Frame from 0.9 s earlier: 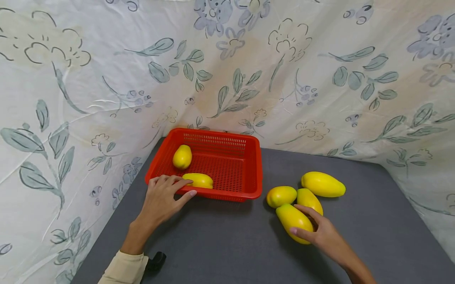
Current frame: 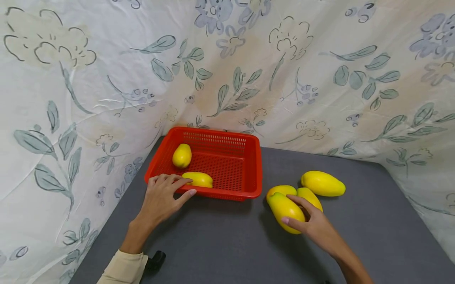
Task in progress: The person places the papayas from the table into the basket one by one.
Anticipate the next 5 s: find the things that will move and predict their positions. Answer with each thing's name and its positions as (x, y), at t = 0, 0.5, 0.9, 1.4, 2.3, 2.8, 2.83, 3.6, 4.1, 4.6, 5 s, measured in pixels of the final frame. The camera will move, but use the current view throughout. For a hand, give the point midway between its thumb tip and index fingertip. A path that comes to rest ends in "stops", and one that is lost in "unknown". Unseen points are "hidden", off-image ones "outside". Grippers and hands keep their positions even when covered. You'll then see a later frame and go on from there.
yellow papaya with green tip: (287, 213) (284, 208) (282, 204) (279, 200) (271, 194) (266, 188) (266, 188) (212, 153) stops
right hand: (286, 205) (284, 199) (282, 197) (279, 194) (273, 187) (267, 181) (267, 180) (266, 174) (271, 176) (275, 179) (281, 182)

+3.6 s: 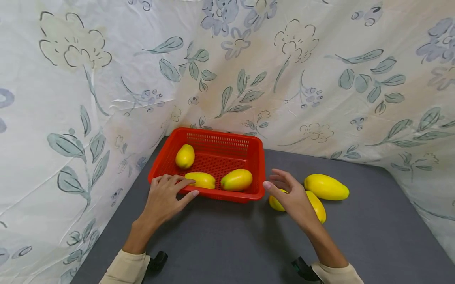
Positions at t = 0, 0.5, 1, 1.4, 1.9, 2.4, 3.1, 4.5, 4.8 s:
right hand: (270, 177) (275, 179) (279, 182) (284, 185) (291, 185) (300, 186) (312, 188) (317, 195) (314, 198)

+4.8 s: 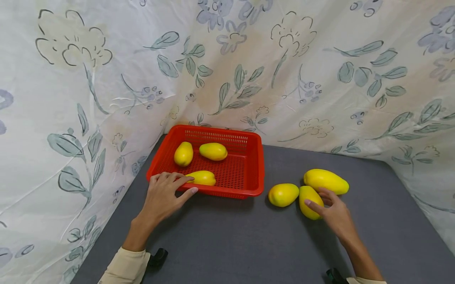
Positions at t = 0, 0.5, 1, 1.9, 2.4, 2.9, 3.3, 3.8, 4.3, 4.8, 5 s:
yellow papaya: (311, 203) (311, 203) (310, 205) (312, 202) (310, 199) (309, 196) (306, 194) (298, 189) (291, 184) (284, 182) (281, 181)
right hand: (314, 194) (312, 197) (312, 197) (315, 195) (314, 192) (312, 190) (309, 188) (303, 182) (296, 178) (289, 176) (286, 176)

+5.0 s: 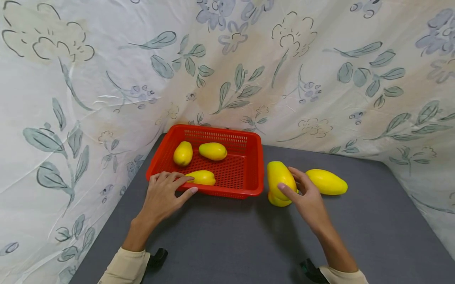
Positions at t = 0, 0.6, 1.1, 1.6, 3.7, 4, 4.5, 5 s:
yellow papaya: (282, 181) (269, 178) (225, 172) stops
yellow papaya with orange blush: (279, 201) (279, 201) (279, 201) (279, 201) (288, 194) (288, 196) stops
right hand: (286, 175) (275, 175) (275, 175) (279, 177) (293, 184) (293, 185) (288, 193) (287, 196)

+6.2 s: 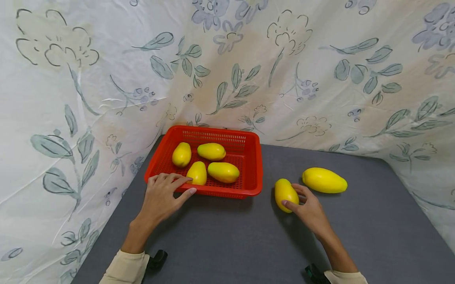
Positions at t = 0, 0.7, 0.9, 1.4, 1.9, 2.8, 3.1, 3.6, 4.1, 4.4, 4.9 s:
yellow papaya with orange blush: (287, 196) (286, 192) (287, 190) (285, 186) (283, 183) (274, 179) (272, 177) (263, 176) (232, 177) stops
right hand: (289, 193) (290, 188) (290, 187) (290, 183) (288, 180) unknown

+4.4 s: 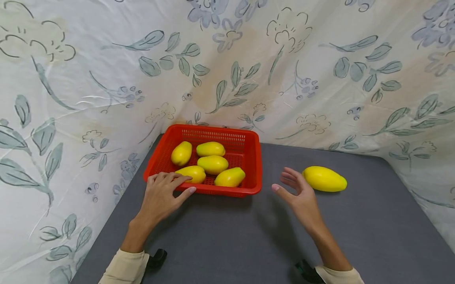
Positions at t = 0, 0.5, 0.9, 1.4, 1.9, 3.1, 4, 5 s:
right hand: (280, 176) (292, 175) (301, 178) (312, 180) (324, 182) (334, 181) (332, 174) (331, 173)

